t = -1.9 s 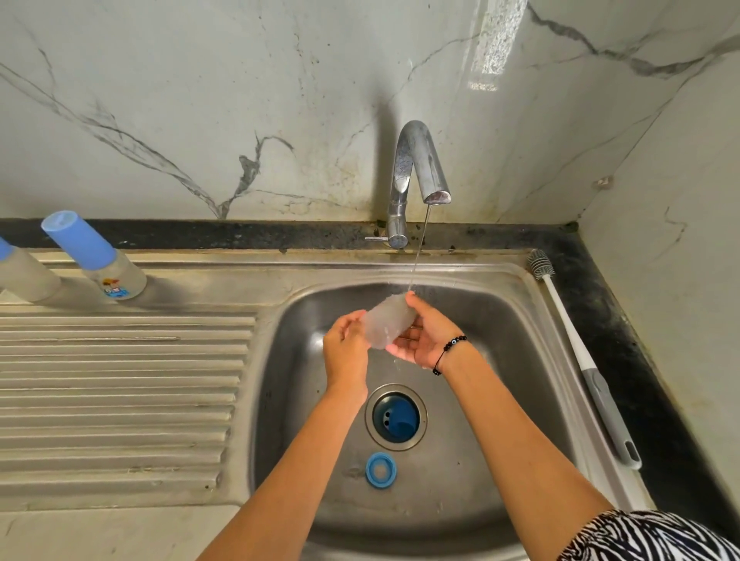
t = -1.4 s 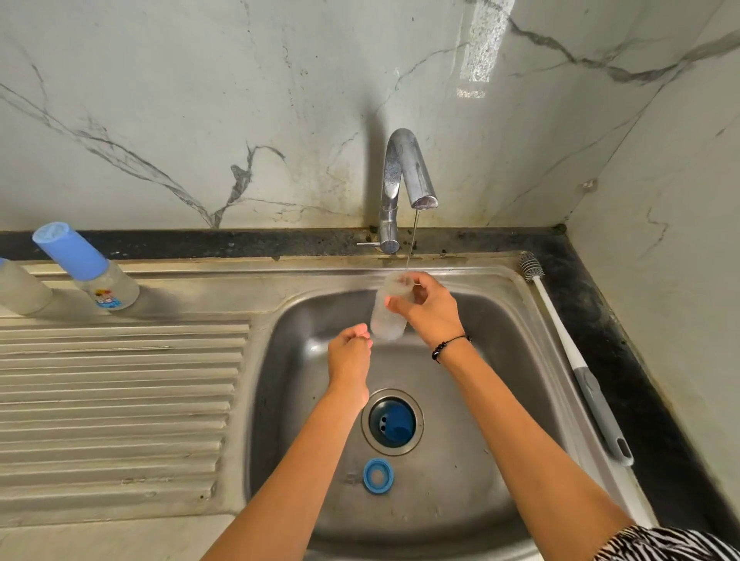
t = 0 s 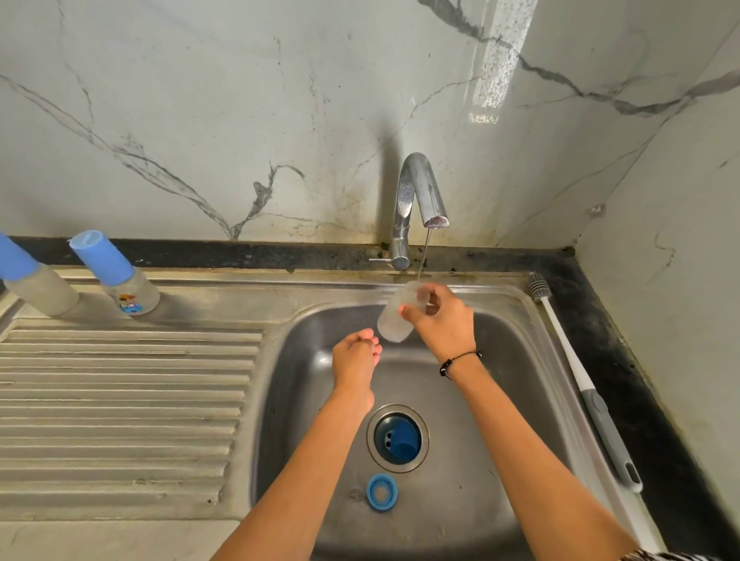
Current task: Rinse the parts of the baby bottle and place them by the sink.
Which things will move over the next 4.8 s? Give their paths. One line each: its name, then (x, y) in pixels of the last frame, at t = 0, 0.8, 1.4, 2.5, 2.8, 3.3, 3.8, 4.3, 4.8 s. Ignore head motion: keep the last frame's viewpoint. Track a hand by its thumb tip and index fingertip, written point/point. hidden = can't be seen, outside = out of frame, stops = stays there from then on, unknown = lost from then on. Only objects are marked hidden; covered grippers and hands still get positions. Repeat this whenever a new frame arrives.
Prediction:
clear baby bottle body: (402, 313) (395, 311) (408, 313) (415, 291) (403, 302) (407, 304) (422, 307) (419, 308) (416, 318)
left hand: (370, 346)/(377, 332) (388, 317)/(371, 298) (419, 324)/(404, 300) (403, 285)/(421, 294) (409, 285)/(412, 295) (422, 285)/(411, 293) (431, 322)/(424, 284) (410, 309)/(398, 281) (420, 287)/(414, 294)
right hand: (401, 306)/(416, 289) (416, 286)/(420, 303) (415, 287)/(396, 300) (396, 294)/(425, 264) (389, 325)/(411, 272) (398, 335)/(410, 278) (409, 335)/(425, 301) (402, 308)/(426, 297) (398, 329)/(425, 289)

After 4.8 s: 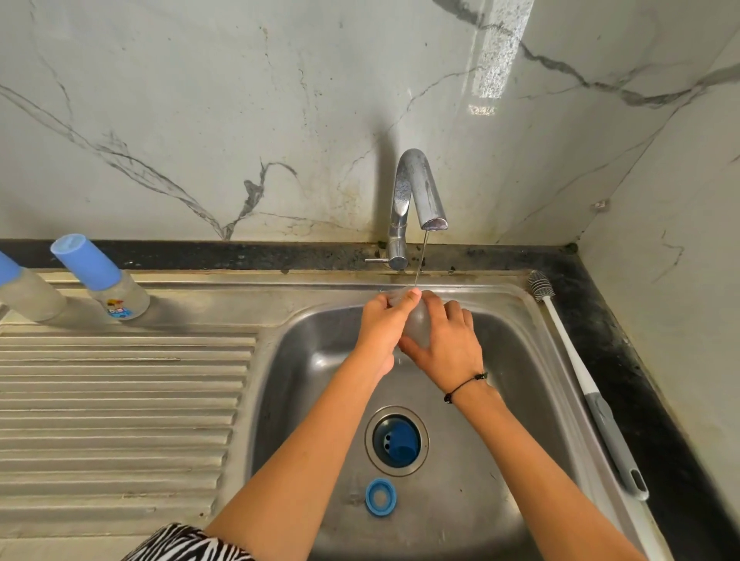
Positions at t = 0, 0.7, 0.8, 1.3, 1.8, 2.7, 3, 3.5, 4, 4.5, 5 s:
clear baby bottle body: (414, 320) (422, 323) (421, 320) (415, 314) (388, 320) (332, 380) (207, 457) outside outside outside outside
left hand: (419, 289)/(413, 296) (434, 293)/(426, 286) (434, 303)/(423, 289) (394, 333)/(379, 306) (396, 326)/(373, 292) (343, 380)/(309, 342) (228, 452)/(185, 408) outside outside outside (51, 517)/outside
right hand: (396, 333)/(423, 290) (420, 339)/(424, 314) (406, 345)/(422, 308) (399, 336)/(422, 310) (411, 315)/(393, 338) (378, 383)/(373, 371) (350, 400)/(340, 392) (287, 435)/(276, 432) (293, 439)/(286, 439) (310, 445)/(298, 449) (320, 460)/(310, 465)

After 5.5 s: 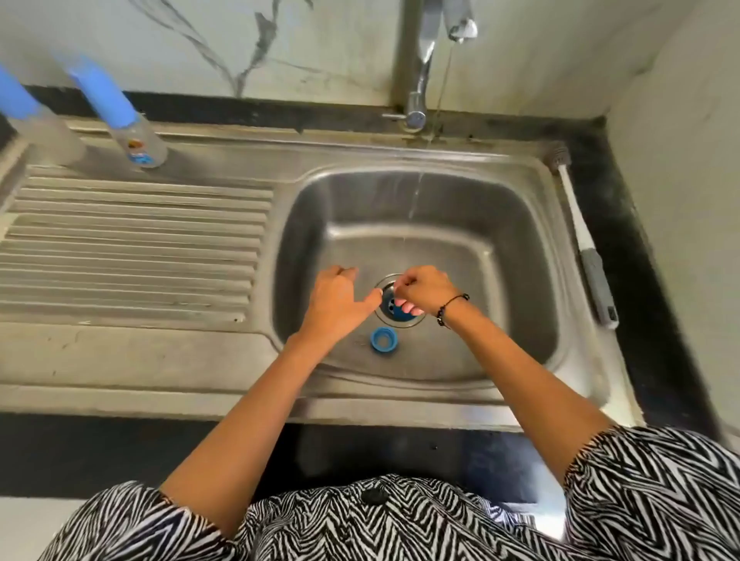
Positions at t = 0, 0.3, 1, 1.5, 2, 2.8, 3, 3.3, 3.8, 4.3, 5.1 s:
blue screw ring: (384, 340) (384, 340) (409, 248) (430, 167) (428, 151) (425, 110) (422, 118) (423, 106) (425, 131) (423, 139) (438, 143)
left hand: (375, 289)/(352, 272) (360, 303)/(360, 299) (352, 299)/(358, 297) (422, 164)/(429, 156) (423, 141)/(435, 144) (424, 117)/(432, 110) (408, 106)/(430, 123) (424, 105)/(438, 108) (418, 124)/(435, 121) (425, 138)/(422, 143) (420, 139)/(441, 130)
right hand: (399, 291)/(393, 297) (396, 324)/(398, 303) (383, 332)/(385, 332) (436, 185)/(429, 184) (433, 177)/(424, 158) (432, 112)/(416, 132) (417, 121)/(411, 144) (417, 119)/(417, 131) (408, 151)/(419, 134) (442, 131)/(430, 126) (433, 165)/(423, 145)

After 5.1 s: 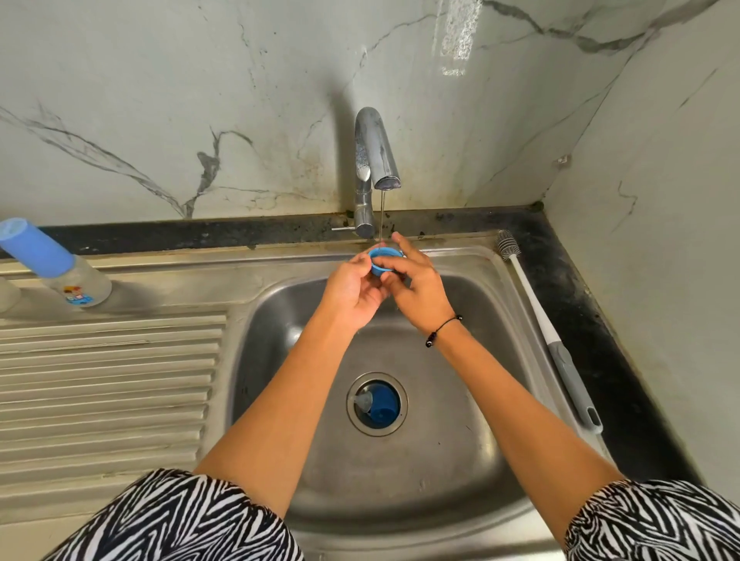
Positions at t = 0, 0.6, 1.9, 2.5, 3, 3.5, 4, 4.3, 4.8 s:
blue screw ring: (386, 260) (358, 270) (210, 400) outside outside outside outside hidden hidden
clear bottle nipple: (363, 401) (363, 401) (363, 401) (363, 401) (363, 401) (363, 401) (363, 401) (363, 401) (362, 344)
left hand: (368, 256)/(387, 246) (354, 250)/(374, 253) (213, 419)/(175, 390) outside outside (283, 437)/(286, 415) (320, 416)/(333, 404) (329, 398)/(340, 391) (345, 358)/(352, 350)
right hand: (385, 278)/(373, 260) (372, 289)/(362, 288) (214, 451)/(211, 379) outside (26, 517)/outside (330, 420)/(320, 417) (387, 409)/(385, 390) (356, 394)/(370, 380) (360, 350)/(369, 341)

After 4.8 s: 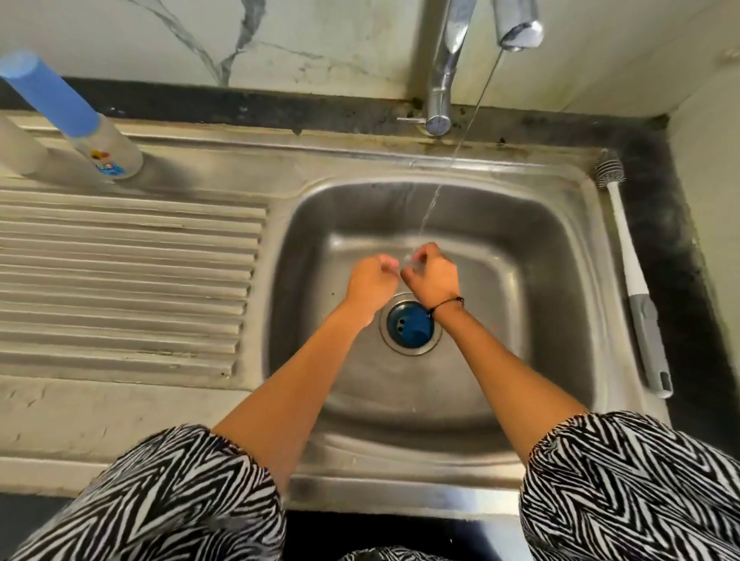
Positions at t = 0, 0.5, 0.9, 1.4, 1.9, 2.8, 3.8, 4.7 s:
clear bottle nipple: (408, 261) (449, 175) (446, 174) (452, 164) (452, 165) (447, 156) (441, 162) (452, 164)
left hand: (391, 274)/(398, 267) (433, 178)/(443, 174) (438, 171)/(444, 180) (441, 177)/(459, 156) (431, 155)/(445, 175) (433, 157)/(440, 177) (449, 151)/(466, 160) (444, 172)/(455, 167)
right hand: (405, 268)/(416, 260) (446, 194)/(445, 162) (445, 193)/(440, 164) (443, 195)/(435, 169) (450, 188)/(441, 172) (434, 166)/(445, 134) (439, 174)/(444, 146) (450, 160)/(443, 164)

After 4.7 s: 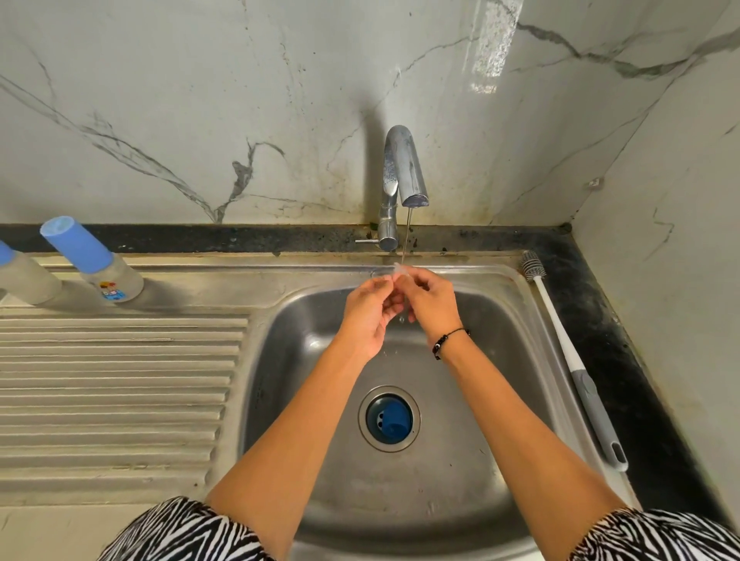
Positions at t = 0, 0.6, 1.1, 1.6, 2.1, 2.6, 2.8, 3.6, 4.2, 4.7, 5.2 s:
clear bottle nipple: (399, 274) (384, 299) (265, 409) (4, 534) outside outside outside outside hidden hidden hidden
blue bottle cap: (393, 420) (393, 420) (393, 420) (393, 420) (393, 420) (393, 420) (393, 420) (393, 420) (388, 316) (413, 279) (402, 271)
left hand: (393, 281)/(401, 277) (382, 282)/(376, 286) (254, 421)/(250, 415) outside outside outside (208, 473)/(199, 456) (379, 421)/(383, 413) (376, 330)/(381, 322) (411, 277)/(414, 252) (377, 263)/(396, 272)
right hand: (396, 272)/(391, 275) (391, 289)/(385, 286) (267, 423)/(253, 405) (118, 523)/(91, 530) (56, 538)/(27, 553) (153, 484)/(129, 491) (236, 450)/(216, 450) (410, 441)/(397, 421) (394, 330)/(398, 325) (430, 271)/(403, 276) (392, 287)/(391, 298)

